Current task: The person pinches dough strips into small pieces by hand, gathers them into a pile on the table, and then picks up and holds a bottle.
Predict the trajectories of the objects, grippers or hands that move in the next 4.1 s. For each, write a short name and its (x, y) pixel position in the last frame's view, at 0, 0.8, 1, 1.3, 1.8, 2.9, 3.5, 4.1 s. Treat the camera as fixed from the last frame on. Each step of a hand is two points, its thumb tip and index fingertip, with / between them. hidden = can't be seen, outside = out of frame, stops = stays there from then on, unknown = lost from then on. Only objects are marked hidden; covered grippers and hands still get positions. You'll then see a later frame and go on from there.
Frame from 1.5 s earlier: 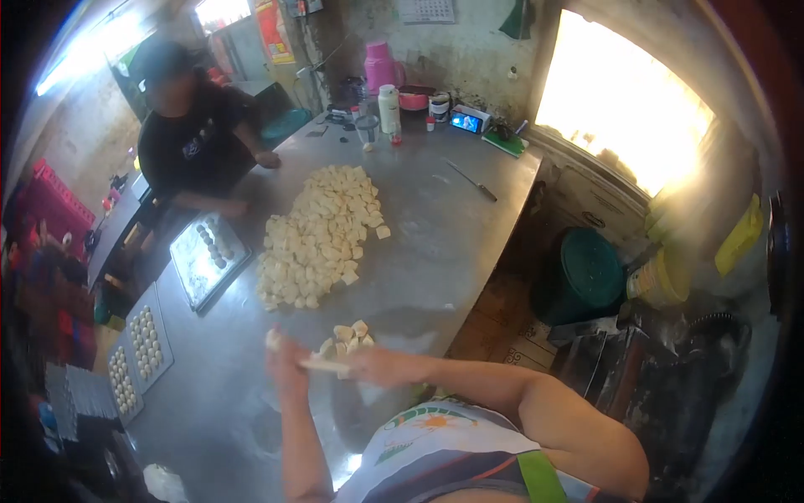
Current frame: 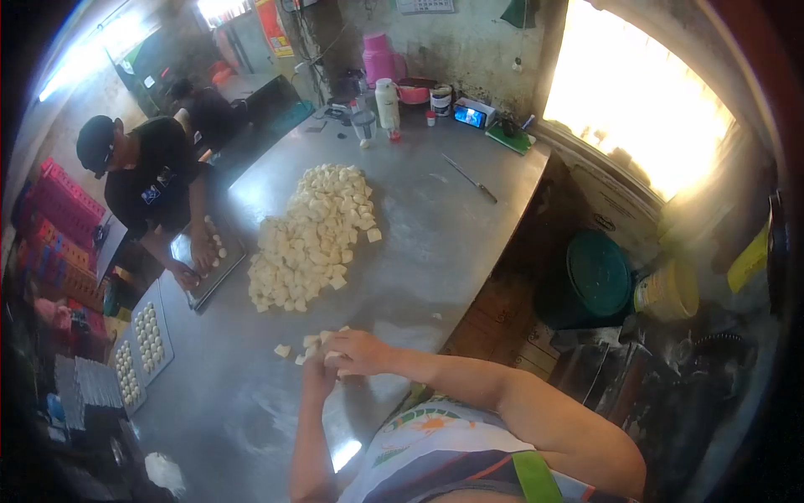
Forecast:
clear plastic bottle of red drink: (393, 126) (393, 126) (393, 126) (393, 126) (393, 126) (393, 126) (387, 122) (445, 178)
small bunch of dough pieces: (315, 345) (315, 345) (309, 351) (308, 351) (263, 285) hidden hidden hidden
left hand: (336, 362)/(337, 344) (341, 373)/(342, 365) (318, 368)/(313, 362) (315, 367)/(296, 343) (267, 327)/(257, 311) (401, 301)/(395, 297) (379, 311)/(373, 309) (400, 305)/(395, 299)
right hand: (332, 368)/(328, 355) (332, 361)/(333, 349) (342, 367)/(330, 333) (334, 368)/(321, 331) (280, 294)/(266, 268) (406, 168)/(408, 156) (383, 129)/(391, 118) (436, 186)/(439, 156)

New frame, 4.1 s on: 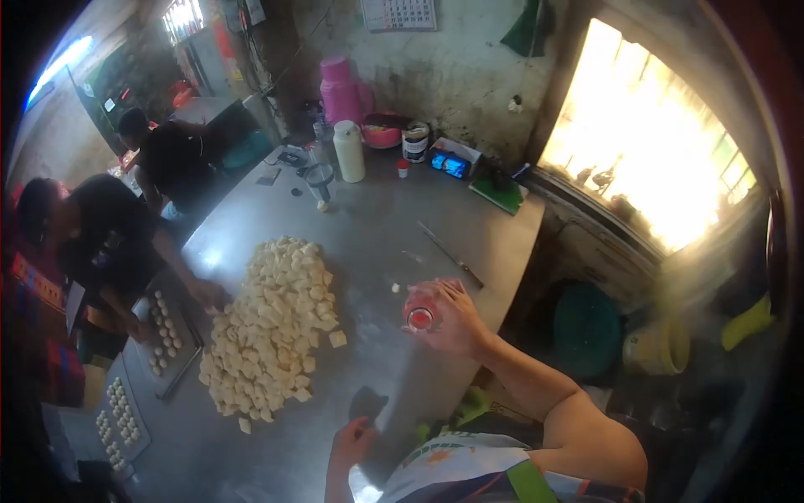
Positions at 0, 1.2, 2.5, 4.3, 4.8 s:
clear plastic bottle of red drink: (422, 313) hidden (457, 339) hidden hidden
left hand: (373, 430)/(366, 419) (380, 445)/(374, 427) (394, 452)/(386, 438) (387, 452)/(384, 437) unknown

